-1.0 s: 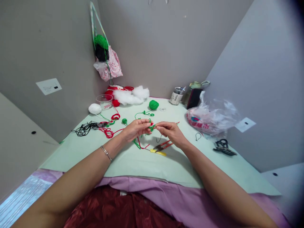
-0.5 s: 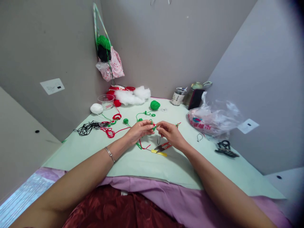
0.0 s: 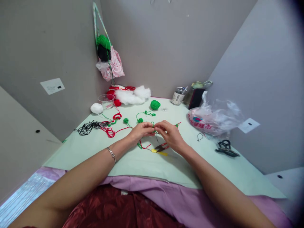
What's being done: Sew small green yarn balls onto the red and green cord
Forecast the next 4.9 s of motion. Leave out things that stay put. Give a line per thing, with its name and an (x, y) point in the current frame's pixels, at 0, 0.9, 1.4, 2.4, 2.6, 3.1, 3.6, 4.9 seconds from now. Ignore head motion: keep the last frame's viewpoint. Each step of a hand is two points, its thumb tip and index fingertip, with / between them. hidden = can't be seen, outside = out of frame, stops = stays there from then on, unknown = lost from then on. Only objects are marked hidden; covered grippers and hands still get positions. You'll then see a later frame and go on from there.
red and green yarn cord with small green ball: (154, 129) (157, 136) (157, 135) (153, 128) (153, 128) (153, 128) (152, 129) (156, 129)
sewing needle with green thread: (155, 127) (161, 123) (174, 116) (157, 125) (157, 126) (156, 128) (155, 125) (173, 119)
left hand: (157, 129)/(155, 129) (161, 136)/(159, 135) (160, 134)/(157, 132) (155, 127)/(152, 125) (155, 127)/(151, 125) (156, 130)/(152, 127) (155, 127)/(151, 126) (158, 130)/(155, 127)
right hand: (157, 129)/(154, 129) (161, 121)/(161, 125) (174, 113)/(175, 116) (162, 125)/(159, 127) (160, 128)/(158, 130) (160, 131)/(158, 133) (155, 130)/(156, 129) (172, 117)/(175, 119)

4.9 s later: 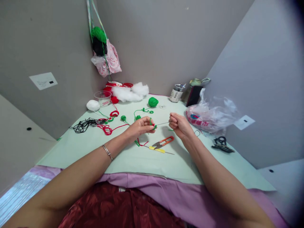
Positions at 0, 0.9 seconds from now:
sewing needle with green thread: (171, 116) (155, 122)
left hand: (156, 127)/(153, 125) (152, 121)/(148, 119)
right hand: (170, 114)/(173, 116) (158, 122)/(157, 123)

